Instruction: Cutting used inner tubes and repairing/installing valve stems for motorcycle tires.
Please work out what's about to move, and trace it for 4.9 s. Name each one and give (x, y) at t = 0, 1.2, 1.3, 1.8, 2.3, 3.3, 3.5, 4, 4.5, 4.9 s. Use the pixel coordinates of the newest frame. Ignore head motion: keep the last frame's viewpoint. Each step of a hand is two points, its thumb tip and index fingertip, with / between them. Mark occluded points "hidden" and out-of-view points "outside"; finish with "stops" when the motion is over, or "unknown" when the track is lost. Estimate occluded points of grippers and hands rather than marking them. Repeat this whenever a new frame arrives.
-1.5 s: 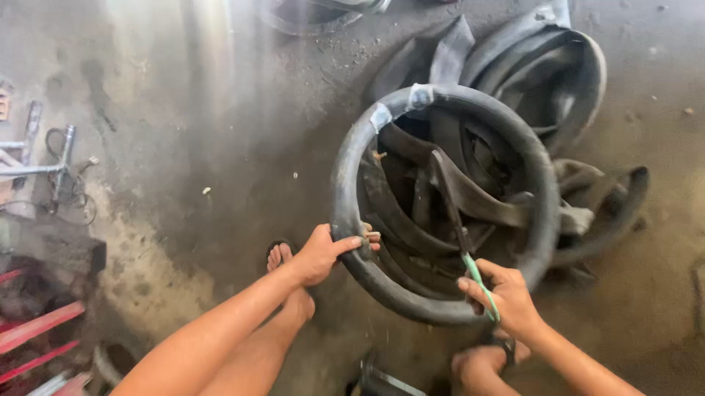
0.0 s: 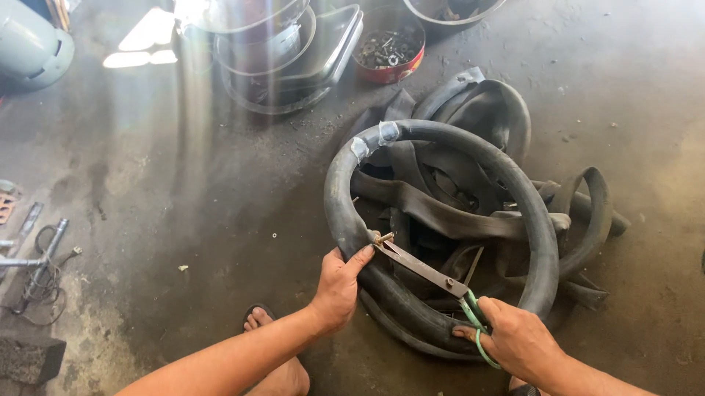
patched black rubber inner tube: (441, 233) (447, 262) (447, 261) (448, 261) (441, 250) (451, 258) (450, 258) (450, 258) (449, 253) (445, 259)
green-handled scissors: (447, 284) (436, 309) (435, 308) (434, 303) (453, 282) (473, 281) (473, 281) (473, 281) (473, 281) (455, 272)
brass valve stem: (384, 238) (385, 233) (387, 232) (385, 233) (368, 230) (389, 259) (389, 261) (385, 260) (380, 259) (377, 258)
left hand: (367, 246)/(377, 240) (367, 242)/(371, 243) (367, 241)/(372, 243) (366, 240)/(376, 233) (350, 231)/(360, 228) (379, 273)/(384, 270) (380, 276)/(385, 274) (378, 279)/(384, 275) (378, 279)/(382, 276) (363, 261)/(364, 267)
right hand: (458, 333)/(480, 314) (452, 340)/(471, 357) (445, 342)/(460, 356) (441, 337)/(462, 342) (464, 322)/(479, 309) (391, 271)/(392, 267) (394, 277)/(395, 270) (394, 275)/(390, 271) (392, 277)/(391, 270) (461, 294)/(464, 286)

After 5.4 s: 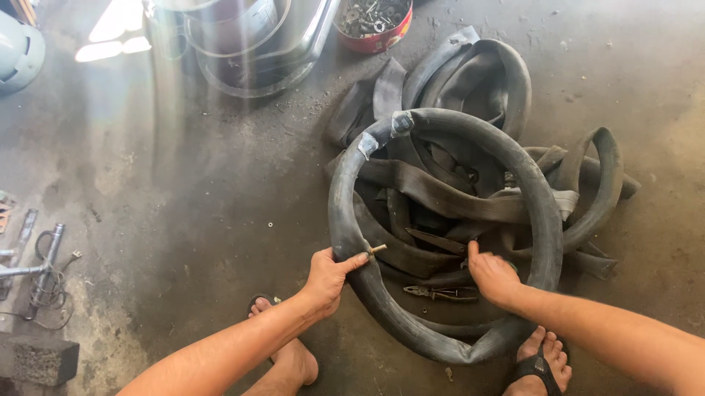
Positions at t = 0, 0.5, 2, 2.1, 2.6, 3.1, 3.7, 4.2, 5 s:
green-handled scissors: (462, 250) (458, 268) (414, 287) (414, 287) (418, 291) (414, 293) (414, 291) (416, 293) (429, 289)
brass valve stem: (378, 249) (380, 250) (397, 250) (397, 250) (394, 248) (392, 251) (398, 252) (403, 254) (419, 257)
left hand: (364, 256)/(364, 254) (368, 259)/(366, 258) (383, 258)/(382, 256) (384, 259)/(383, 256) (380, 259)/(379, 256) (378, 260)/(377, 257) (387, 264)/(386, 262) (389, 264)/(388, 262) (389, 254)/(394, 255)
right hand: (483, 269)/(475, 242) (475, 293)/(482, 286) (417, 322)/(423, 286) (418, 324)/(422, 287) (414, 321)/(435, 315) (429, 326)/(431, 314) (426, 325)/(429, 313) (428, 324)/(430, 310) (436, 326)/(445, 306)

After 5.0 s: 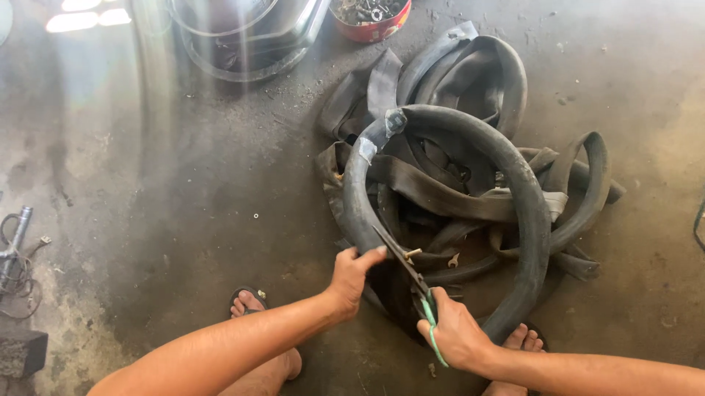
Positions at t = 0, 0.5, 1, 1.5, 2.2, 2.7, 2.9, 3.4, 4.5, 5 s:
green-handled scissors: (419, 285) (430, 268) (433, 258) (438, 249) (443, 248) (489, 230) (508, 212) (496, 203) (449, 279) (447, 271)
brass valve stem: (412, 253) (416, 241) (416, 238) (412, 236) (413, 223) (423, 204) (427, 197) (443, 193) (415, 360) (430, 345)
left hand: (382, 249)/(387, 250) (397, 252)/(401, 252) (392, 248)/(395, 249) (392, 250)/(399, 248) (393, 257)/(400, 254) (342, 245)/(325, 213) (380, 229)/(390, 216) (440, 199)/(444, 188) (402, 340)/(403, 332) (417, 322)/(420, 332)
right hand: (424, 321)/(433, 302) (431, 310)/(440, 275) (446, 298)/(453, 270) (459, 276)/(458, 239) (461, 277)/(463, 249) (498, 259)/(506, 241) (504, 242)/(515, 243) (492, 232)/(501, 242) (435, 341)/(430, 332) (443, 351)/(428, 321)

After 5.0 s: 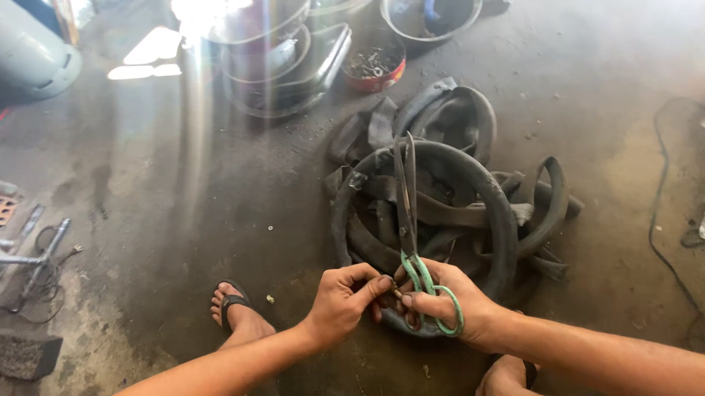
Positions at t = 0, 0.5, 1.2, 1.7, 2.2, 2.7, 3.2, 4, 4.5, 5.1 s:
green-handled scissors: (409, 240) (418, 240) (418, 231) (434, 224) (432, 221) (430, 226) (440, 221) (420, 237) (397, 274) (391, 278)
brass valve stem: (395, 290) (390, 281) (387, 287) (395, 276) (392, 275) (397, 270) (398, 256) (366, 239) (360, 237) (365, 242)
left hand: (387, 278)/(390, 290) (385, 264)/(391, 276) (391, 269)/(399, 269) (394, 283)/(396, 266) (396, 282)/(388, 252) (396, 279)/(390, 265) (399, 277)/(399, 248) (363, 240)/(373, 235) (361, 243)/(361, 231) (366, 250)/(367, 239)
right hand: (407, 298)/(397, 283) (409, 276)/(398, 280) (402, 283)/(396, 270) (409, 271)/(407, 258) (409, 272)/(412, 261) (406, 270)/(409, 260) (416, 256)/(414, 247) (414, 277)/(416, 279) (413, 308)/(409, 315) (400, 312)/(407, 318)

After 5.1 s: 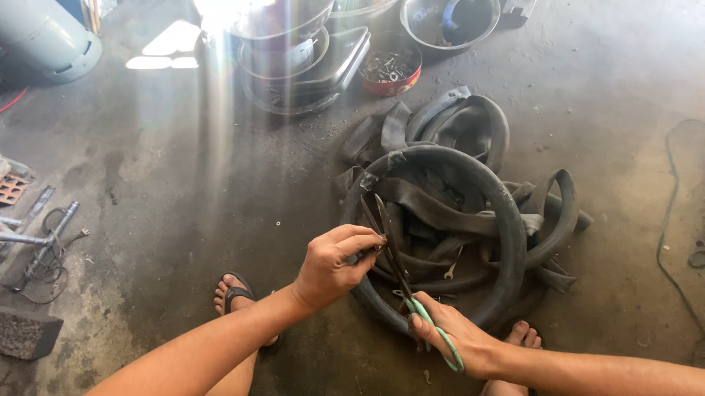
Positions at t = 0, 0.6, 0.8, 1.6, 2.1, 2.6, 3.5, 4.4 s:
green-handled scissors: (401, 280) (403, 283) (405, 283) (425, 297) (452, 283) (477, 286) (435, 211) (433, 207)
brass valve stem: (380, 242) (378, 246) (378, 244) (364, 241) (363, 238) (366, 240) (381, 256) (363, 246)
left hand: (379, 250)/(381, 239) (380, 250)/(381, 239) (380, 250)/(379, 238) (365, 246)/(369, 234) (355, 243)/(361, 235) (356, 243)/(361, 238) (381, 261)/(382, 256) (361, 250)/(368, 243)
right hand: (410, 315)/(414, 322) (408, 311)/(401, 330) (407, 323)/(406, 330) (434, 327)/(438, 326) (442, 310)/(448, 322) (464, 301)/(471, 315) (429, 242)/(432, 226) (418, 251)/(424, 250)

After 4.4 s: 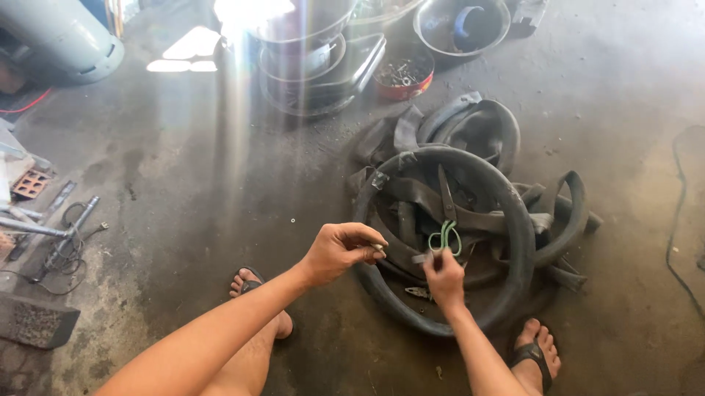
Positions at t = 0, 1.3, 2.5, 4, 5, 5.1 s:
brass valve stem: (378, 247) (375, 225) (363, 234) (363, 234) (365, 238) (365, 240)
small thin metal valve tool: (423, 259) (391, 227) (378, 231) (376, 231) (374, 239) (373, 241)
left hand: (376, 251)/(383, 244) (366, 231)/(369, 217) (370, 240)/(365, 231) (366, 240)/(364, 235) (365, 243)/(361, 239) (365, 244)/(361, 241)
right hand: (430, 257)/(435, 256) (391, 229)/(392, 232) (386, 236)/(386, 225) (383, 237)/(381, 226) (379, 243)/(384, 236) (378, 243)/(381, 235)

